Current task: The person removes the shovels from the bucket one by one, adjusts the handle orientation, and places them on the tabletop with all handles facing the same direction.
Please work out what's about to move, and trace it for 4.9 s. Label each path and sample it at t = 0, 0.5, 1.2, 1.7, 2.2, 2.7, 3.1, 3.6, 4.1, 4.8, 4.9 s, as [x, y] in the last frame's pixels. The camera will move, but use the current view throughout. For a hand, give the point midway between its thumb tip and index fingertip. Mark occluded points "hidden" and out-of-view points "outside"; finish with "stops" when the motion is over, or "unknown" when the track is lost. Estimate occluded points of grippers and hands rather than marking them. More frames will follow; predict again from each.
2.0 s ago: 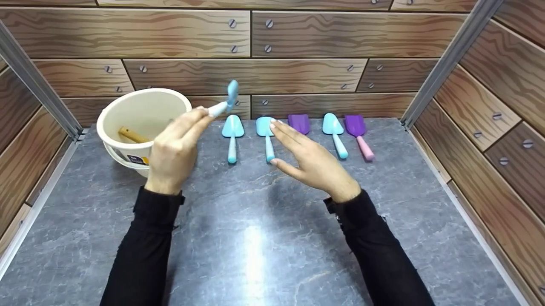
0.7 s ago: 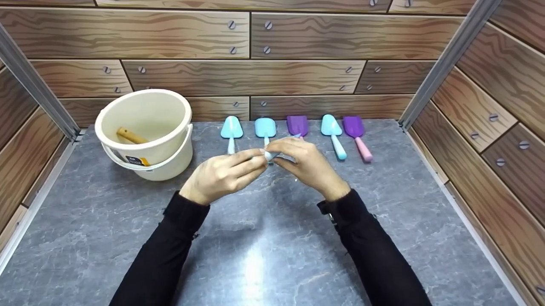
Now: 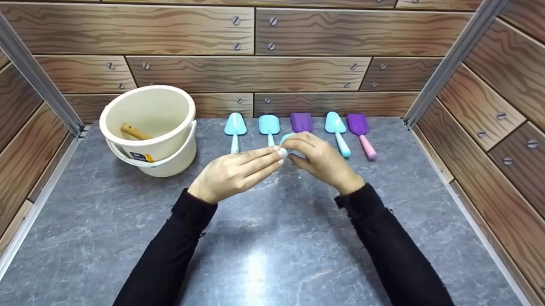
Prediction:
light blue toy shovel: [284, 146] [300, 150] [320, 155] [329, 159] [335, 162] [334, 169] [334, 172] [334, 173] [335, 168] stops
left hand: [282, 166] [288, 172] [308, 195] [312, 202] [310, 199] [307, 197] [306, 197] [305, 198] [299, 188] [275, 158] [271, 155]
right hand: [293, 156] [310, 156] [328, 163] [337, 168] [345, 172] [343, 184] [340, 192] [340, 195] [332, 180] [306, 160] [302, 158]

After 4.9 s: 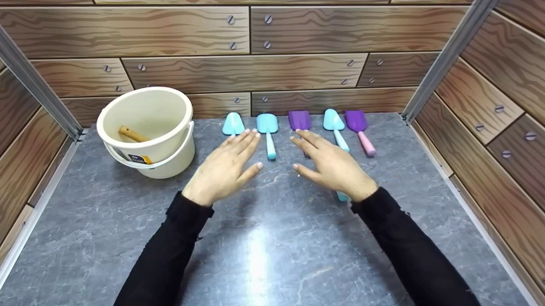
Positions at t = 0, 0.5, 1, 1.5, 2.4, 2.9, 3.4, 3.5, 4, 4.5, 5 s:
right hand: [301, 156] [287, 152] [278, 153] [271, 159] unknown

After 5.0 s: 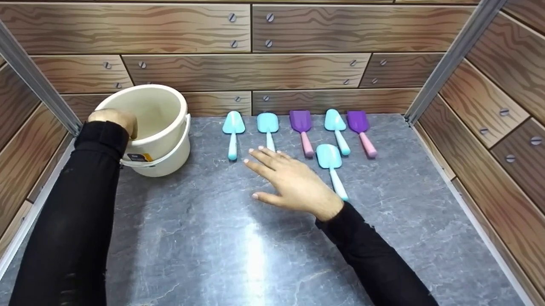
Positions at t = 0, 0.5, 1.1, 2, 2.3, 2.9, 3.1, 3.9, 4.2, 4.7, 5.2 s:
green shovel with wooden handle: hidden hidden [140, 130] [138, 117] [136, 110] [138, 94] [142, 89] [175, 89] [191, 99] [213, 115] [235, 131]
left hand: [139, 144] [136, 144] [153, 131] [147, 103] [143, 92] [144, 78] [148, 76] [184, 87] [198, 100] [218, 118] [238, 138]

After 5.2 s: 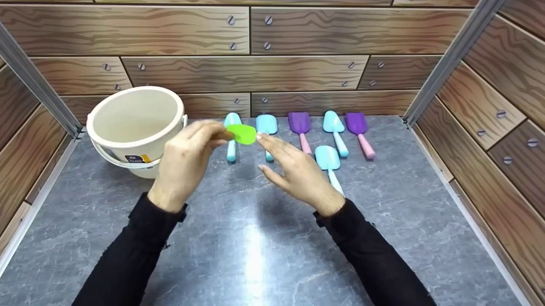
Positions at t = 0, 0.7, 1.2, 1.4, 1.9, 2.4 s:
green shovel with wooden handle: [233, 133] [257, 152] [261, 155] [264, 159] [281, 158] [286, 166]
left hand: [236, 140] [263, 169] [267, 175] [271, 175] [268, 171] [263, 170]
right hand: [267, 156] [265, 162] [264, 169] [268, 170] [289, 169] [296, 179]

